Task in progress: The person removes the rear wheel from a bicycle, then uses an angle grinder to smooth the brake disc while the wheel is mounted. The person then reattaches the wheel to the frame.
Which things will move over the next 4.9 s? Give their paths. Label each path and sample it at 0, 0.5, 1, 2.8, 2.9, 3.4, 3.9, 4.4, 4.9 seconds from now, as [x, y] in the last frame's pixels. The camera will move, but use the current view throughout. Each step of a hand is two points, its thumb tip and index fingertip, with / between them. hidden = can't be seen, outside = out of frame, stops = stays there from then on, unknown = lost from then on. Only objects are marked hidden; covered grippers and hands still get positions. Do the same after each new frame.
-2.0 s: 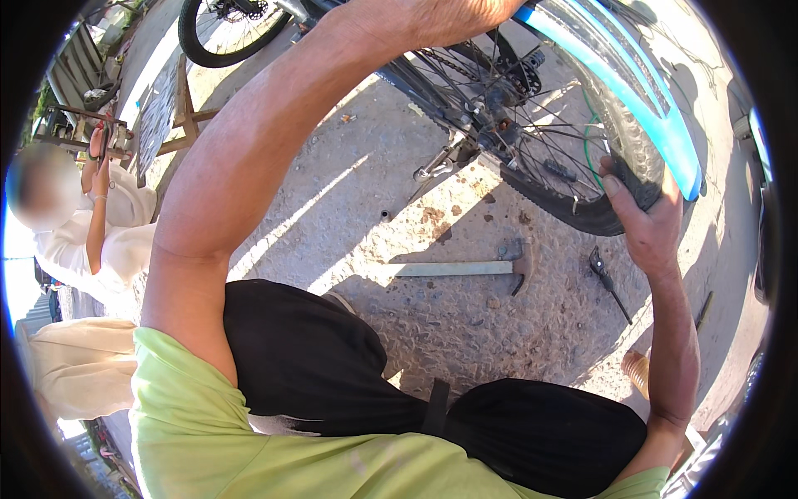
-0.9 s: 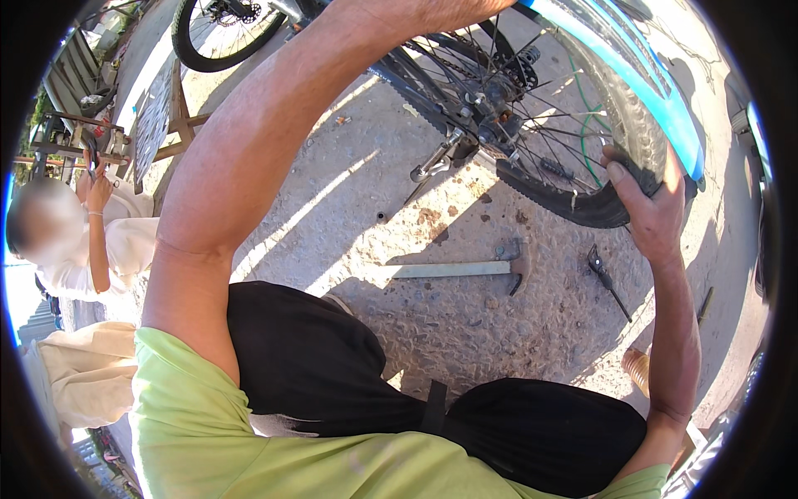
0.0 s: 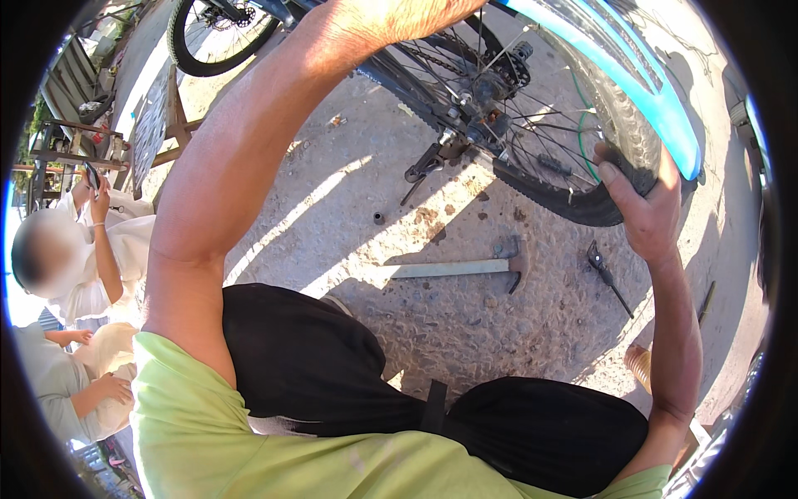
black and blue bicycle: [421, 60] [413, 68] [358, 17] [387, 23] [393, 10] outside outside outside outside
left hand: outside outside [299, 99]/[299, 84] outside outside/[317, 8] [339, 30]/[345, 47] [367, 23]/[377, 29] [363, 14]/[372, 23] [383, 35]/[389, 42]
right hand: [606, 168]/[613, 128] [595, 180]/[602, 148] [605, 165]/[611, 133] [622, 141]/[626, 108] [621, 140]/[626, 106] [625, 135]/[631, 103] [732, 106]/[671, 52] [625, 42]/[639, 19] [628, 68]/[639, 55]

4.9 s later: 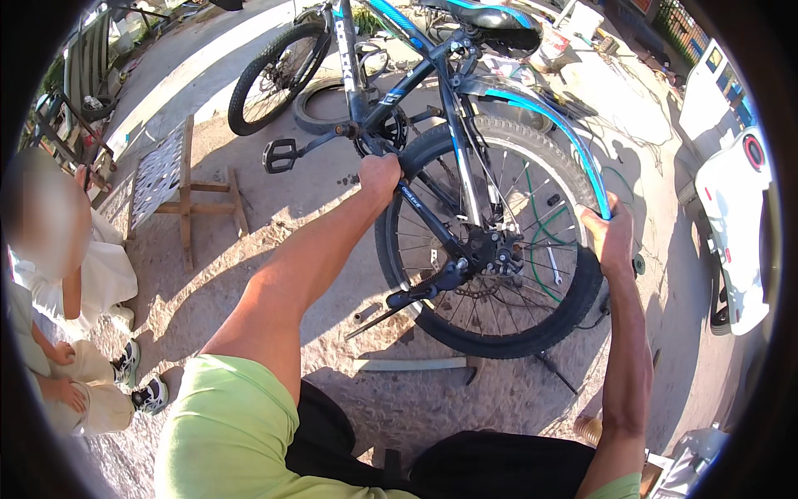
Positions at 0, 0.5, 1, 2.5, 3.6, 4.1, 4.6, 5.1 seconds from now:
black and blue bicycle: [418, 106] [435, 134] [423, 142] stops
grey angle grinder with green disc: [620, 279] [620, 279] [620, 279] [620, 279] [624, 287] [621, 292] [629, 240] [159, 379]
left hand: [393, 157]/[395, 164] [396, 169]/[397, 175] [404, 168]/[401, 177] [277, 191]/[278, 191] [212, 283]/[208, 287] [215, 328]/[212, 326] [256, 298]/[263, 294] [252, 342]/[286, 325]
right hand: [580, 206]/[590, 192] [554, 243]/[561, 236] [543, 253]/[542, 253] [537, 363]/[541, 360] [609, 295]/[609, 305] [615, 298]/[613, 303] [630, 281]/[628, 274] [298, 403]/[316, 375]

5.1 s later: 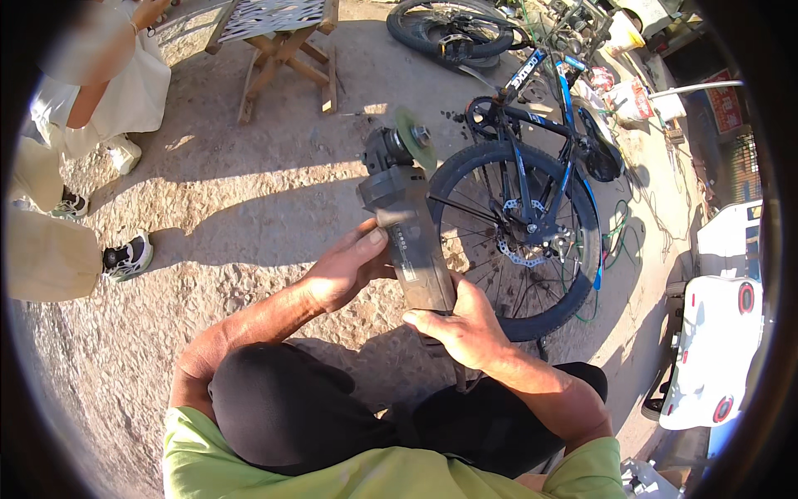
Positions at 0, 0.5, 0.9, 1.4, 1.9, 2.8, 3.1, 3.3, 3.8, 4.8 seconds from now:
grey angle grinder with green disc: [409, 231] [351, 267] [368, 268] [376, 264] [384, 258] [393, 261] [397, 263] [393, 261] [386, 260] [388, 254]
left hand: [382, 225]/[405, 220] [348, 227]/[378, 247] [368, 229]/[391, 248] [384, 232]/[397, 250] [395, 243]/[389, 242] [402, 252]/[406, 251] [398, 251]/[406, 255] [393, 249]/[404, 255] [386, 249]/[397, 249] [388, 244]/[397, 245]
right hand: [410, 313]/[424, 286] [401, 353]/[382, 331] [395, 347]/[383, 335] [386, 355]/[377, 342] [391, 334]/[387, 319] [551, 221]/[561, 205] [533, 233]/[547, 213] [531, 238]/[547, 213] [532, 249]/[544, 218] [536, 249]/[542, 218]

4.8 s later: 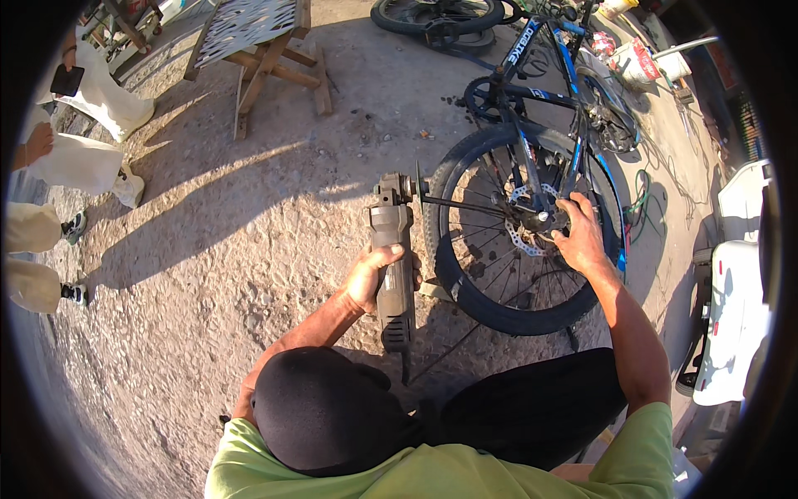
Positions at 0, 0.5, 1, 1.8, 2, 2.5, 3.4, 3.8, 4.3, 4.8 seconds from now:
grey angle grinder with green disc: [393, 262] [393, 261] [397, 263] [403, 266] [403, 267] [403, 266] [406, 263] [403, 266] [408, 265] [410, 266]
left hand: [398, 247]/[410, 246] [400, 248]/[406, 244] [401, 253]/[410, 251] [408, 253]/[415, 251] [411, 256]/[417, 253] [408, 254]/[416, 252] [414, 257]/[413, 243] [410, 255]/[412, 245] [415, 255]/[420, 245] [419, 255]/[421, 241]

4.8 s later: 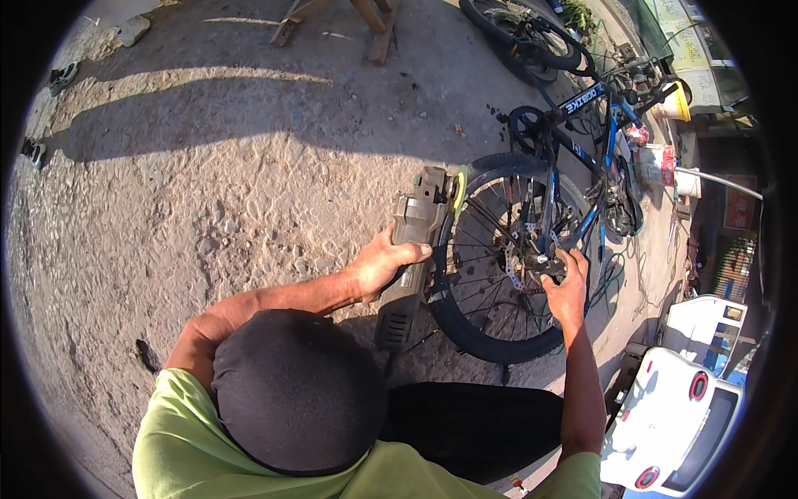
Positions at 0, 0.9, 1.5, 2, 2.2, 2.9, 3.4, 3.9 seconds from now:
grey angle grinder with green disc: [410, 254] [412, 254] [411, 255] [411, 256] [413, 250] [414, 254] [402, 255] [389, 260]
left hand: [428, 248]/[428, 233] [427, 251]/[426, 236] [423, 250]/[419, 234] [428, 253]/[424, 240] [429, 251]/[428, 236] [429, 253]/[425, 238] [420, 252]/[413, 236] [397, 235]/[401, 235]

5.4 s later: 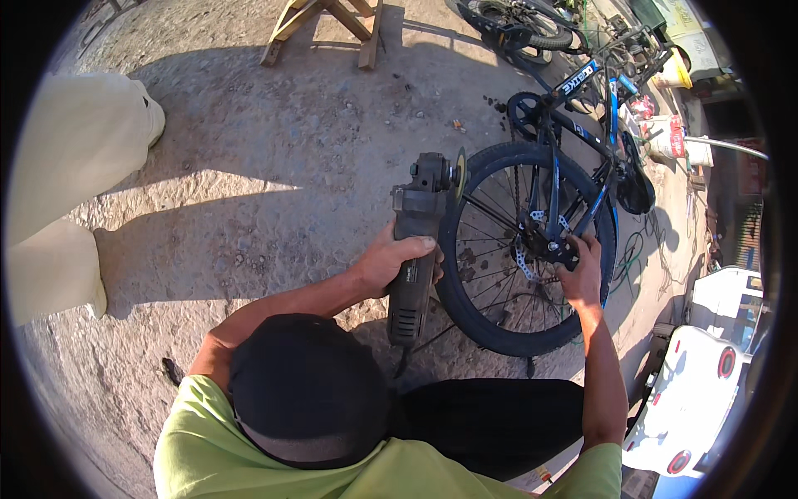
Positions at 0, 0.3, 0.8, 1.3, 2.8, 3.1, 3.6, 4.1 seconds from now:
left hand: [432, 243]/[431, 232] [430, 247]/[430, 238] [427, 249]/[432, 253] [429, 248]/[430, 238] stops

